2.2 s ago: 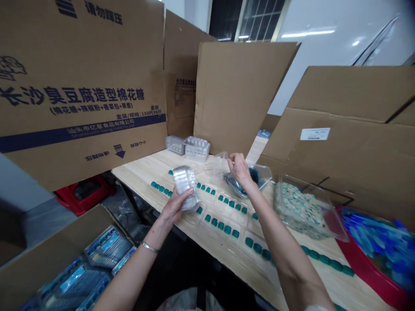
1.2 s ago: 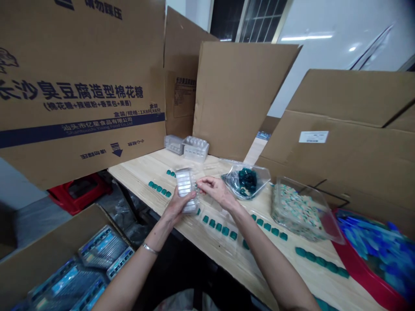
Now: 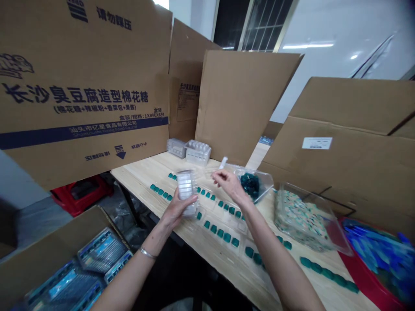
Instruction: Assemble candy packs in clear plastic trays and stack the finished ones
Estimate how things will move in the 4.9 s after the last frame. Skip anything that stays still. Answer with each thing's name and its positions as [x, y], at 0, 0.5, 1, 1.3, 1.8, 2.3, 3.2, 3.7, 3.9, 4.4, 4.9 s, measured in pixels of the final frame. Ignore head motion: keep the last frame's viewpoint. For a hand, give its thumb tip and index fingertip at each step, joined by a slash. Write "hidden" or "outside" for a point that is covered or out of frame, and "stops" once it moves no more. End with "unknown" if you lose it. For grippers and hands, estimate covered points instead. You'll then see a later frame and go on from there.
stack of clear plastic trays: [187, 191] [193, 192] [186, 189] [193, 191] [188, 190] [193, 191] [189, 191] [190, 192] [186, 198] [182, 206] [178, 199]
left hand: [196, 196]/[191, 185] [203, 197]/[198, 186] [194, 193]/[190, 184] [203, 196]/[197, 184] [196, 192]/[194, 185] [201, 197]/[197, 186] [196, 193]/[194, 187] [200, 200]/[194, 186] [196, 205]/[188, 187] [191, 212]/[180, 191] [186, 205]/[178, 188]
right hand: [213, 174]/[213, 176] [200, 189]/[199, 194] [224, 168]/[225, 168] [199, 190]/[197, 194] [210, 184]/[207, 186] [201, 190]/[199, 192] [204, 187]/[202, 188] [197, 194]/[194, 197] [195, 200]/[193, 203] [192, 212]/[191, 214] [190, 200]/[188, 198]

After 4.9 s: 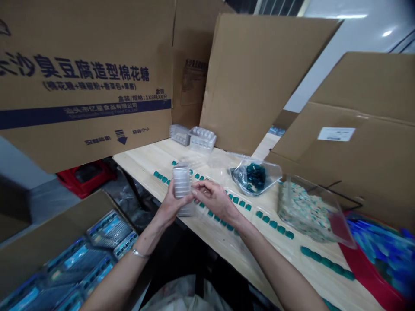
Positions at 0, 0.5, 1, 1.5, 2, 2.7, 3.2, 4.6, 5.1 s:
stack of clear plastic trays: [183, 188] [180, 191] [179, 202] [185, 210] [165, 193] [191, 191] [193, 190] [196, 188] [186, 186]
left hand: [192, 195]/[183, 178] [191, 200]/[176, 179] [193, 216]/[182, 193] [192, 220]/[186, 204] [167, 193]/[161, 180] [200, 196]/[195, 180] [202, 195]/[196, 180] [199, 192]/[195, 178] [193, 186]/[188, 173]
right hand: [195, 190]/[193, 188] [188, 193]/[185, 194] [187, 209]/[184, 210] [191, 213]/[193, 216] [233, 166]/[233, 168] [198, 188]/[197, 193] [199, 188]/[198, 192] [208, 187]/[206, 188] [235, 161]/[236, 162]

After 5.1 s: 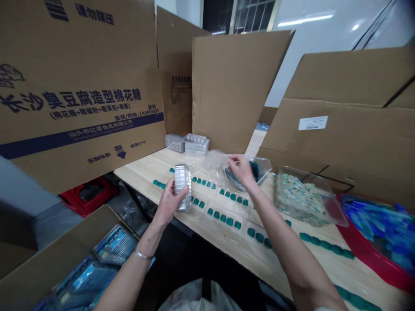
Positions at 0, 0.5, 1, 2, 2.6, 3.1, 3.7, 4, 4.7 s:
stack of clear plastic trays: [182, 187] [193, 186] [186, 180] [196, 185] [190, 183] [193, 184] [200, 186] [176, 173] [158, 160]
clear plastic tray: hidden hidden hidden hidden hidden hidden hidden [214, 174] [234, 161]
left hand: [188, 186]/[183, 175] [201, 190]/[196, 178] [191, 183]/[186, 172] [204, 190]/[198, 177] [194, 184]/[190, 173] [200, 187]/[195, 176] [208, 191]/[203, 179] [181, 175]/[177, 165] [182, 158]/[181, 155]
right hand: [224, 159]/[225, 160] [200, 184]/[198, 186] [207, 180]/[207, 183] [202, 182]/[201, 184] [207, 181]/[206, 183] [215, 173]/[215, 174] [207, 184]/[205, 185] [225, 175]/[223, 175] [247, 164]/[245, 163]

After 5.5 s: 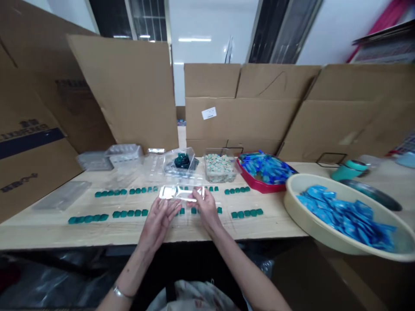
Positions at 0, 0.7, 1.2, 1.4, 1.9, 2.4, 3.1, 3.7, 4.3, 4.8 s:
clear plastic tray: [182, 191] [219, 197] [226, 195] [225, 195] [224, 195] [223, 195] [222, 195] [222, 195] [218, 190] [211, 191]
small white and green candy: hidden hidden hidden hidden hidden hidden hidden hidden [220, 159] [210, 186]
left hand: [165, 200]/[166, 191] [207, 197]/[209, 197] [211, 191]/[215, 196] [211, 192]/[214, 196] [211, 193]/[215, 197] [211, 193]/[214, 197] [210, 192]/[214, 196] [210, 192]/[213, 196] [203, 184]/[211, 189] [202, 184]/[209, 186]
right hand: [194, 190]/[196, 188] [231, 166]/[229, 165] [218, 165]/[217, 166] [218, 165]/[219, 168] [221, 161]/[222, 164] [221, 165]/[223, 168] [222, 165]/[223, 167] [221, 167]/[221, 167] [220, 160]/[219, 162] [217, 190]/[211, 186]

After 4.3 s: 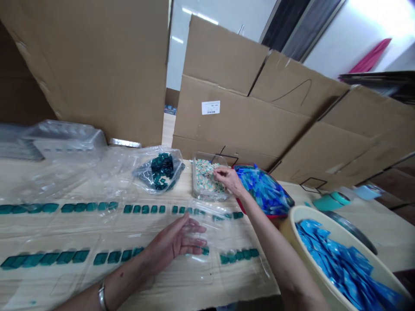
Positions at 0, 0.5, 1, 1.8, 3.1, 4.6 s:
clear plastic tray: [211, 229] [201, 232] [203, 235] [212, 233] [216, 229] [206, 234]
small white and green candy: [215, 172] [201, 224] [198, 227] [194, 230] [196, 230] [193, 233]
right hand: [215, 174]/[213, 175] [211, 234]/[202, 226] [198, 241]/[192, 238] [220, 174]/[218, 175] [199, 174]/[197, 171] [195, 227]/[193, 233]

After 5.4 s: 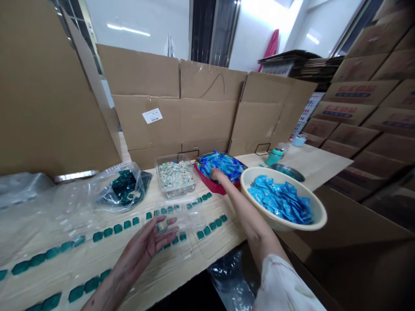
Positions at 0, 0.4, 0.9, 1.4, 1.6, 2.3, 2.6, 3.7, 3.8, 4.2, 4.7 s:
clear plastic tray: [176, 223] [183, 221] [185, 229] [198, 228] [197, 225] [121, 271] outside hidden hidden hidden outside
small white and green candy: [162, 225] [166, 227] [170, 234] [180, 236] [180, 234] [89, 302] outside hidden hidden hidden hidden
blue candy stick tube: hidden [189, 185] [184, 210] [194, 211] [192, 210] [115, 247] outside hidden hidden hidden hidden
light blue sachet: hidden hidden hidden [269, 196] [265, 188] [134, 268] outside hidden hidden outside outside
left hand: [160, 220]/[166, 217] [166, 219]/[171, 214] [170, 229]/[173, 219] [178, 229]/[182, 221] [179, 228]/[182, 220] [89, 294]/[98, 275] outside unknown
right hand: [207, 171]/[208, 170] [199, 187]/[193, 183] [243, 186]/[238, 182] [266, 195]/[271, 197] [262, 181]/[267, 182] [217, 203]/[214, 201] [159, 254]/[157, 257] outside outside unknown

